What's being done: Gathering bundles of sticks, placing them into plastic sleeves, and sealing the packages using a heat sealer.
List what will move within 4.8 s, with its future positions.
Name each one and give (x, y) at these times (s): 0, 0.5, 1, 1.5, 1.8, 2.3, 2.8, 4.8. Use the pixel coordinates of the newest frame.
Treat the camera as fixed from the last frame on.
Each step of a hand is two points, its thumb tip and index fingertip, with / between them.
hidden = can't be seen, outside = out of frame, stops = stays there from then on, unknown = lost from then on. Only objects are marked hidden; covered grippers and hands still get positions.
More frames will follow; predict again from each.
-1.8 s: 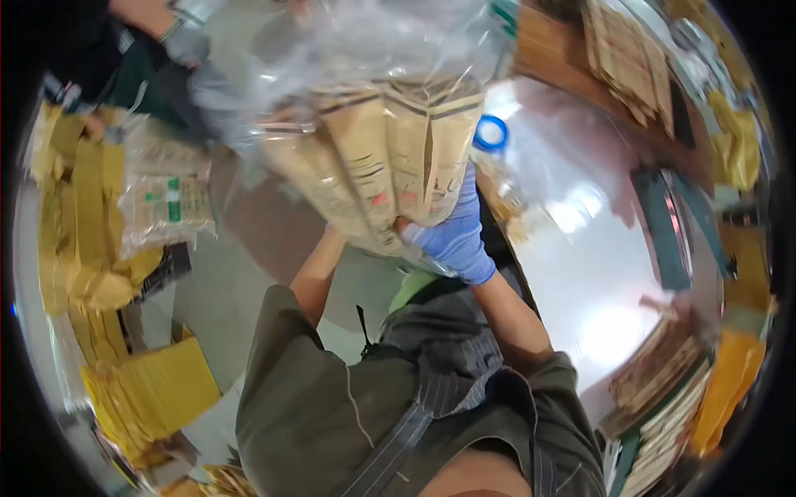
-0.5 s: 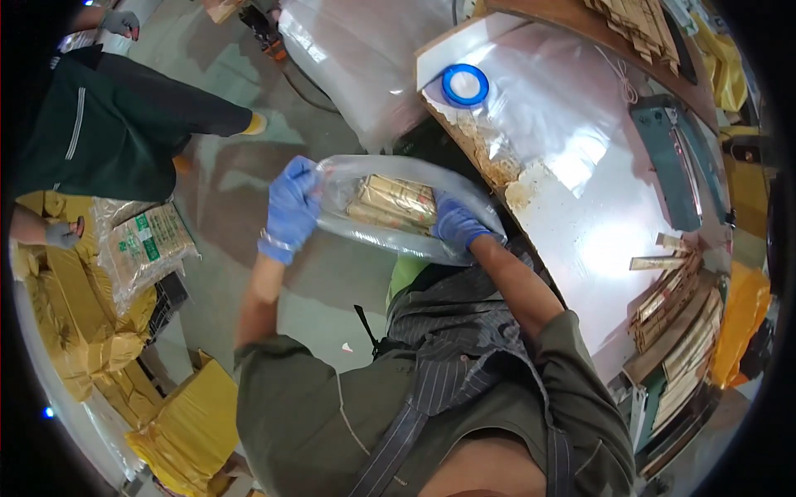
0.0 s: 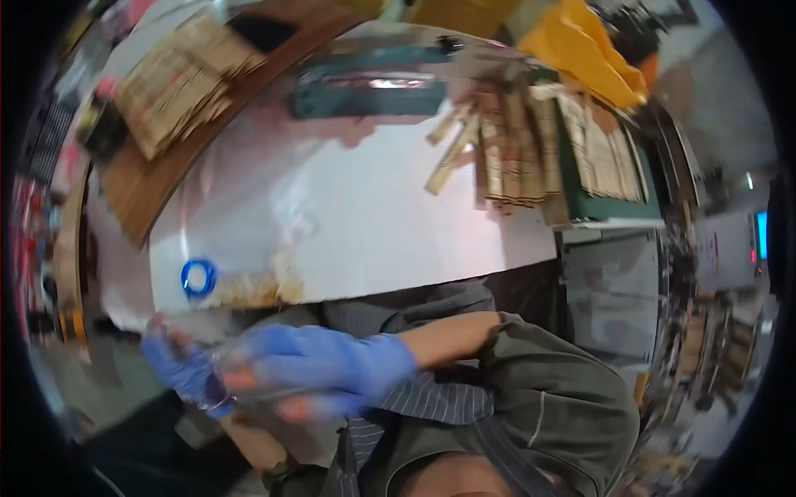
large clear plastic bag: (211, 354) (223, 366) (235, 377) (247, 388) stops
bundle of paper-wrapped sticks: (522, 149) (532, 148) (508, 151) (466, 150) (476, 149) (512, 139) (495, 157) (413, 315)
clear plastic sleeve: hidden hidden hidden hidden hidden hidden (285, 169) (281, 200)
left hand: (182, 328)/(171, 315) (520, 101)/(530, 65) (463, 147)/(449, 129) (500, 129)/(455, 120) (505, 131)/(450, 116) (504, 208)/(461, 89) (500, 220)/(484, 122) (313, 254)/(312, 247)
right hand: (299, 421)/(247, 391) (628, 175)/(628, 173) (595, 124)/(600, 127) (511, 116)/(515, 128) (498, 132)/(499, 134) (494, 199)/(496, 147) (513, 208)/(520, 111) (362, 240)/(363, 249)

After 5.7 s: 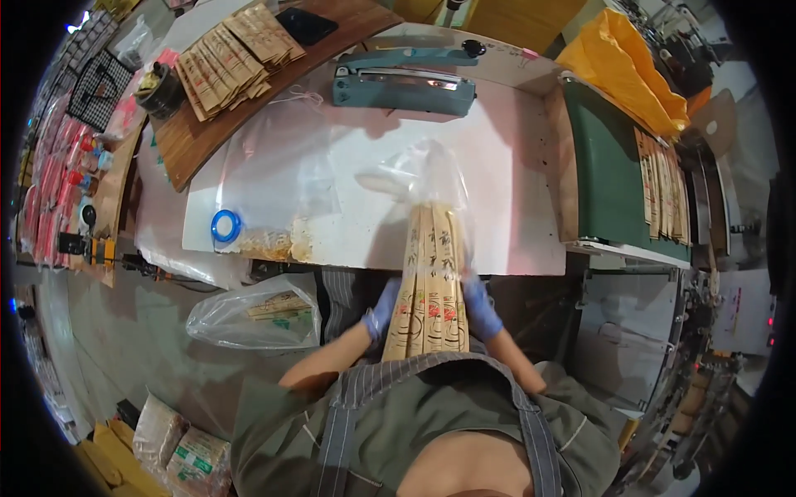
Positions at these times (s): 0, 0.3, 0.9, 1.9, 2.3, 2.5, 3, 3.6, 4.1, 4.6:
bundle of paper-wrapped sticks: (430, 286) (443, 225) (427, 150) (426, 159) (417, 161) (419, 159) (392, 173) stops
clear plastic sleeve: (425, 205) (446, 176) (433, 151) (425, 148) (415, 153) (416, 152) (394, 165) stops
clear plastic sleeve: hidden hidden hidden (287, 144) (287, 144) (287, 144) (296, 152) (294, 159) (302, 151) (294, 153)
left hand: (407, 277)/(425, 283) (398, 221)/(399, 199) (406, 75)/(412, 90) (419, 109)/(419, 105) (395, 196)/(385, 188) (378, 240)/(368, 225) (304, 167)/(302, 172) (278, 144)/(277, 149) (289, 146)/(277, 115) (416, 179)/(419, 154)
right hand: (450, 291)/(450, 260) (486, 217)/(473, 202) (509, 124)/(519, 66) (473, 35)/(473, 36) (478, 64)/(476, 63) (485, 62)/(484, 60) (327, 175)/(337, 161) (328, 147)/(330, 164) (336, 153)/(341, 139) (478, 153)/(501, 138)

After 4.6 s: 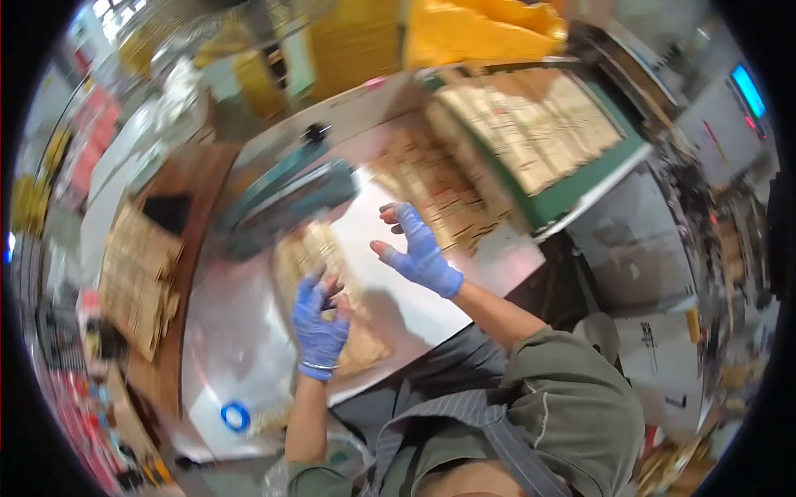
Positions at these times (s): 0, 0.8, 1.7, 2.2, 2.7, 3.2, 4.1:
bundle of paper-wrapped sticks: (479, 162) (474, 158) (403, 255) (365, 201) (409, 288) (392, 434) (360, 348)
clear plastic sleeve: (236, 342) (236, 342) (236, 342) (236, 342) (236, 342) (240, 353) (384, 309)
left hand: (343, 301)/(329, 277) (388, 182)/(376, 176) (395, 234)/(377, 222) (350, 296)/(342, 260) (425, 306)/(391, 237) (246, 363)/(235, 360) (301, 296)/(308, 270)
right hand: (377, 241)/(389, 209) (496, 122)/(503, 121) (388, 229)/(396, 232) (412, 287)/(404, 171) (410, 324)/(396, 247) (351, 358)/(341, 361) (450, 274)/(435, 270)

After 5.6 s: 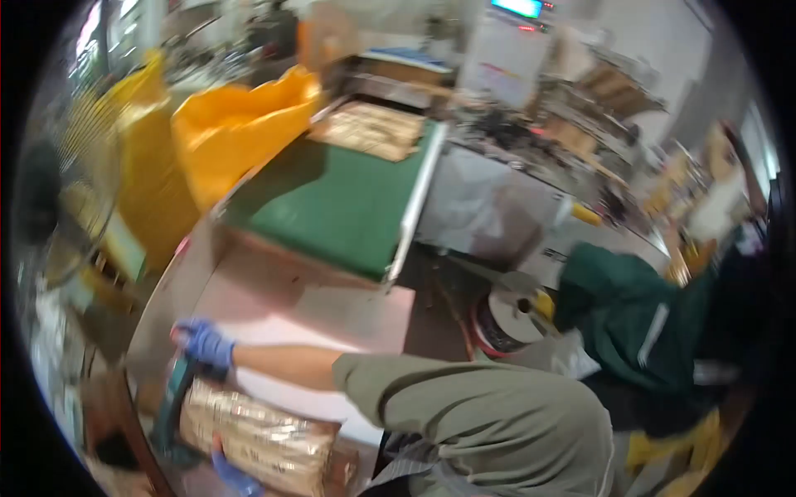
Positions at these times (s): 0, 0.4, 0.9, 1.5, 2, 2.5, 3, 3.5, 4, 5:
bundle of paper-wrapped sticks: (338, 470) (338, 470) (363, 436) outside outside outside outside outside outside outside
clear plastic sleeve: (338, 470) (338, 470) (360, 437) outside outside outside hidden outside outside hidden
bundle of paper-wrapped sticks: (259, 437) (253, 434) (376, 412) hidden outside outside outside outside outside outside
clear plastic sleeve: (255, 432) (248, 431) (375, 408) hidden outside outside hidden outside outside hidden
teal heat sealer: (177, 404) (198, 381) stops
left hand: (224, 412)/(234, 394) (218, 428)/(216, 417) (367, 446)/(316, 445) unknown
right hand: (194, 303)/(197, 308) (215, 355)/(218, 320) (388, 399)/(370, 405) outside outside outside outside outside outside outside

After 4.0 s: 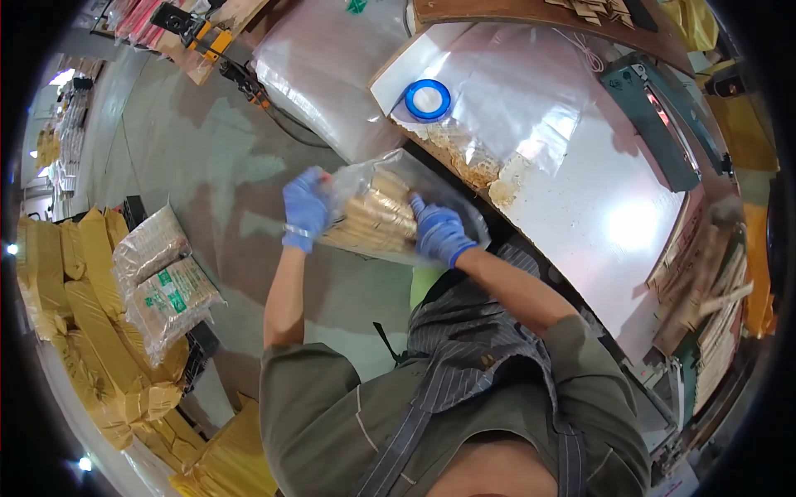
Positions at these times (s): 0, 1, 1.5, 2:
large clear plastic bag: (392, 214) (362, 225) (388, 181) (359, 192)
bundle of paper-wrapped sticks: (369, 230) (364, 235) (375, 180) hidden
bundle of paper-wrapped sticks: (386, 201) (373, 230) (387, 173) hidden
left hand: (327, 185)/(323, 180) (252, 175)/(254, 178) (308, 107)/(305, 105) (551, 131)/(541, 126)
right hand: (416, 237)/(421, 195) (428, 286)/(431, 280) (421, 221)/(423, 218) (565, 199)/(572, 192)

